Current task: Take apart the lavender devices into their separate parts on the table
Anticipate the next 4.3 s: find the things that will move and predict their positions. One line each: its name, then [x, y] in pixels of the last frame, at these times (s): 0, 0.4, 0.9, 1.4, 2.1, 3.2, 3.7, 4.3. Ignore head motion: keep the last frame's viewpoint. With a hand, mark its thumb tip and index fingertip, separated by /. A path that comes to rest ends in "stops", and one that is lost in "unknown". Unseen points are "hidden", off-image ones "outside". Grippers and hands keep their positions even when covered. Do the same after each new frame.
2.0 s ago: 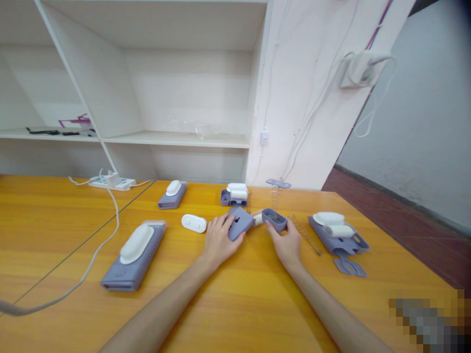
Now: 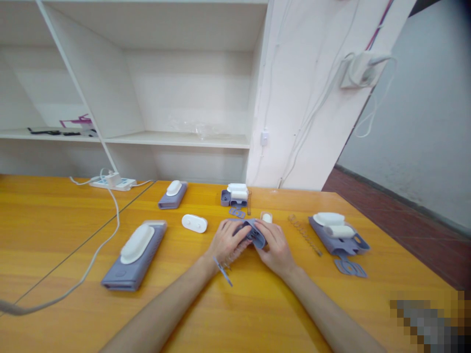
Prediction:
lavender oval end cap: [255, 234] [253, 234] [253, 235] [252, 232] [271, 221] [274, 223] [272, 225] [270, 228]
metal coil spring: [235, 255] [238, 258] [237, 253] [226, 242] hidden hidden hidden hidden
flat lavender pusher plate: [224, 273] [229, 278] [228, 276] [211, 257] [251, 206] hidden hidden hidden
left hand: [248, 242]/[251, 228] [248, 242]/[251, 234] [243, 240]/[249, 233] [236, 235]/[241, 225] [241, 234]/[240, 227] [241, 235]/[242, 235] [240, 233]/[240, 229] [230, 224]/[233, 228]
right hand: [259, 240]/[255, 224] [258, 240]/[252, 225] [258, 240]/[252, 223] [259, 237]/[255, 221] [265, 224]/[277, 211] [265, 225]/[273, 210] [266, 226]/[273, 210] [265, 228]/[267, 214]

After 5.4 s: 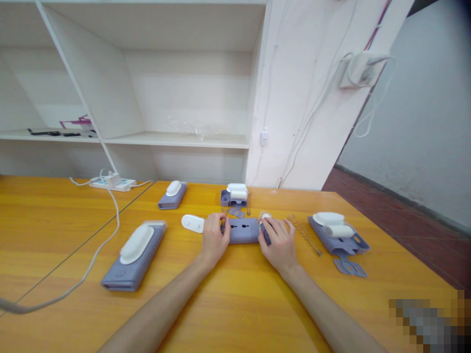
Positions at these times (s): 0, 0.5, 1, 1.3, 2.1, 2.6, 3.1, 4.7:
lavender slotted device shell: [242, 230] [242, 231] [241, 230] [243, 231] [240, 225] [241, 224] [247, 229] [290, 191]
left hand: [227, 221]/[227, 220] [228, 222]/[229, 222] [222, 227]/[228, 219] [233, 226]/[234, 222] [247, 236]/[233, 217] [247, 235]/[233, 216] [249, 245]/[238, 221] [246, 243]/[251, 231]
right hand: [263, 230]/[259, 221] [262, 231]/[258, 221] [261, 231]/[257, 221] [260, 231]/[257, 222] [259, 232]/[256, 222] [256, 235]/[256, 219] [257, 240]/[260, 218] [298, 181]/[310, 178]

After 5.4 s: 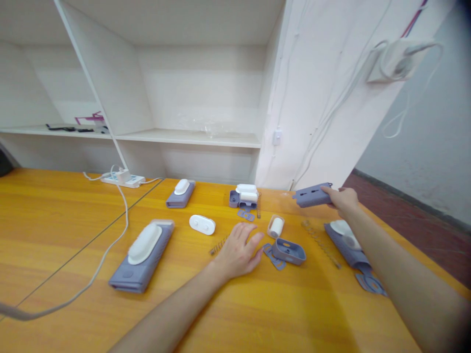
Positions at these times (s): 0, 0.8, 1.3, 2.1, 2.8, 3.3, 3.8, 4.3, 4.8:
lavender slotted device shell: [313, 195] [311, 198] [304, 199] [303, 196] [301, 203] [302, 205] [301, 205] [304, 201] [309, 207]
right hand: [320, 187]/[335, 187] [307, 185]/[320, 173] [298, 186]/[308, 183] [299, 197]/[311, 189] [302, 197]/[309, 198] [305, 199]/[310, 201] [295, 202]/[306, 199] [305, 206]/[311, 203] [299, 189]/[306, 187]

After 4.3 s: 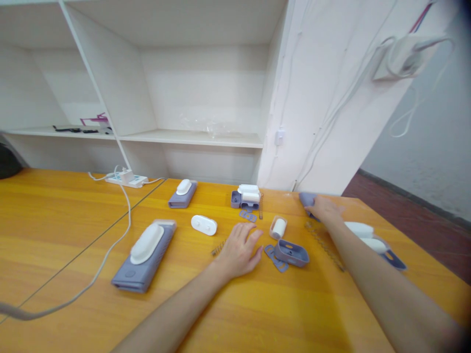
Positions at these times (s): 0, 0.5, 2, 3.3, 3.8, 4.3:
lavender slotted device shell: [307, 202] [312, 208] [318, 207] stops
white roll in clear holder: [279, 227] [279, 227] [281, 219] [321, 203] stops
left hand: [259, 248]/[263, 233] [261, 249]/[262, 243] [261, 249]/[260, 249] stops
right hand: [307, 207]/[313, 204] [302, 190]/[309, 188] [277, 222]/[281, 214] [324, 207]/[319, 197] unknown

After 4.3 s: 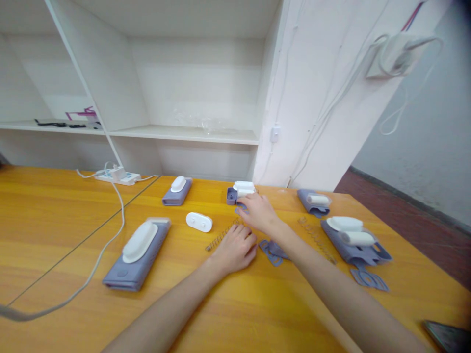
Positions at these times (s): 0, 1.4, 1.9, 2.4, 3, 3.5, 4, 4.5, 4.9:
white oval mount: [199, 222] [197, 228] [255, 186] [311, 185] [309, 186] [309, 189] stops
right hand: [241, 208]/[240, 203] [202, 229]/[198, 227] [265, 192]/[257, 183] [318, 191]/[313, 181] [317, 189]/[308, 182] [307, 188]/[308, 185] [318, 191]/[309, 187] [315, 190]/[312, 187] [306, 192]/[321, 188]

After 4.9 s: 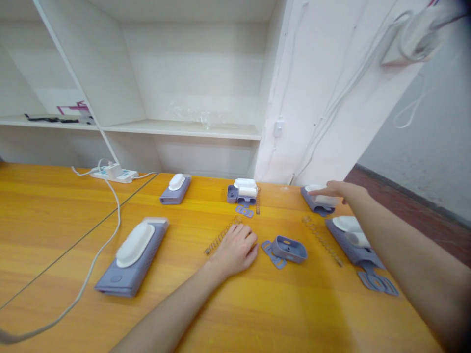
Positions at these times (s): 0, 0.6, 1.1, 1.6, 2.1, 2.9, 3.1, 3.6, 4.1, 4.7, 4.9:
lavender oval end cap: [290, 249] [290, 249] [290, 249] [290, 248] [286, 239] [287, 239] [287, 240] [288, 241] [287, 240] [308, 215] [334, 197]
right hand: [310, 190]/[326, 186] [310, 190]/[323, 183] [295, 196]/[297, 191] [284, 248]/[281, 232] [282, 243]/[284, 225] [291, 246]/[288, 222] [290, 246]/[287, 223] [292, 247]/[286, 225] [288, 244]/[284, 227] [307, 219]/[304, 212] [330, 199]/[333, 195]

